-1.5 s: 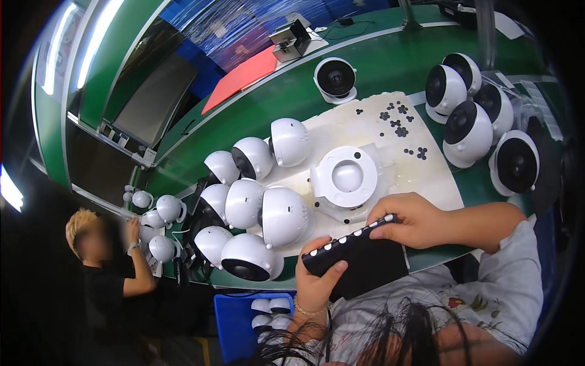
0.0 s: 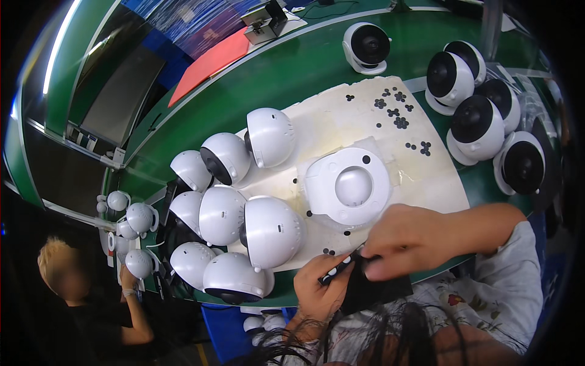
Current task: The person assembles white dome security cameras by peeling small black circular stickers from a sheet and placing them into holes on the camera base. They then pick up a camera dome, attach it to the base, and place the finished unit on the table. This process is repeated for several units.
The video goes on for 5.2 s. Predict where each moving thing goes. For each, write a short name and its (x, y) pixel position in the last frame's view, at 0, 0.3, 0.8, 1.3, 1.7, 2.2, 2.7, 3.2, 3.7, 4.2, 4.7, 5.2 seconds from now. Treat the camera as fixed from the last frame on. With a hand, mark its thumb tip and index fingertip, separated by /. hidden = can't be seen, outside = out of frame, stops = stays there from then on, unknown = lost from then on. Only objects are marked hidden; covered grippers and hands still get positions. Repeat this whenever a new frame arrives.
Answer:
black sticker sheet: (366, 279) (375, 258) (378, 250) (378, 254) (374, 259) (374, 262) (372, 257) (373, 255) (375, 253) (372, 260) (370, 260) (372, 253)
white dome camera: (347, 186) (347, 186) (347, 186) (338, 184) (340, 184) (341, 184) (347, 182) (347, 182) (349, 181) (356, 61) (360, 50) (360, 50)
white dome camera: (270, 137) (270, 137) (270, 137) (270, 137) (270, 137) (270, 137) (270, 137) (270, 137) (270, 137) (270, 137) (270, 137) (286, 105)
small black round sticker: hidden (357, 110) (326, 107) (331, 138) (333, 163) (333, 163) (333, 163) (333, 163) (333, 163) hidden hidden hidden
small black round sticker: hidden (349, 139) (327, 143) (329, 164) (337, 174) (346, 190) (346, 210) (346, 210) (346, 210) hidden hidden hidden
left hand: (346, 262)/(342, 251) (355, 255)/(354, 244) (360, 254)/(362, 239) (359, 252)/(362, 236) (357, 249)/(360, 236) (357, 249)/(360, 235) (361, 245)/(358, 234) (362, 243)/(357, 234) (357, 240)/(355, 228) (351, 257)/(348, 246) (353, 264)/(350, 251) (348, 256)/(346, 240)
right hand: (381, 265)/(357, 261) (371, 173)/(355, 127) (350, 165)/(324, 114) (355, 180)/(325, 174) (364, 207)/(339, 182) (363, 211)/(343, 199) (386, 211)/(389, 206) (383, 205)/(387, 201) (389, 201)/(385, 174) (358, 80)/(355, 72) (310, 158)/(303, 154) (291, 128)/(291, 110)

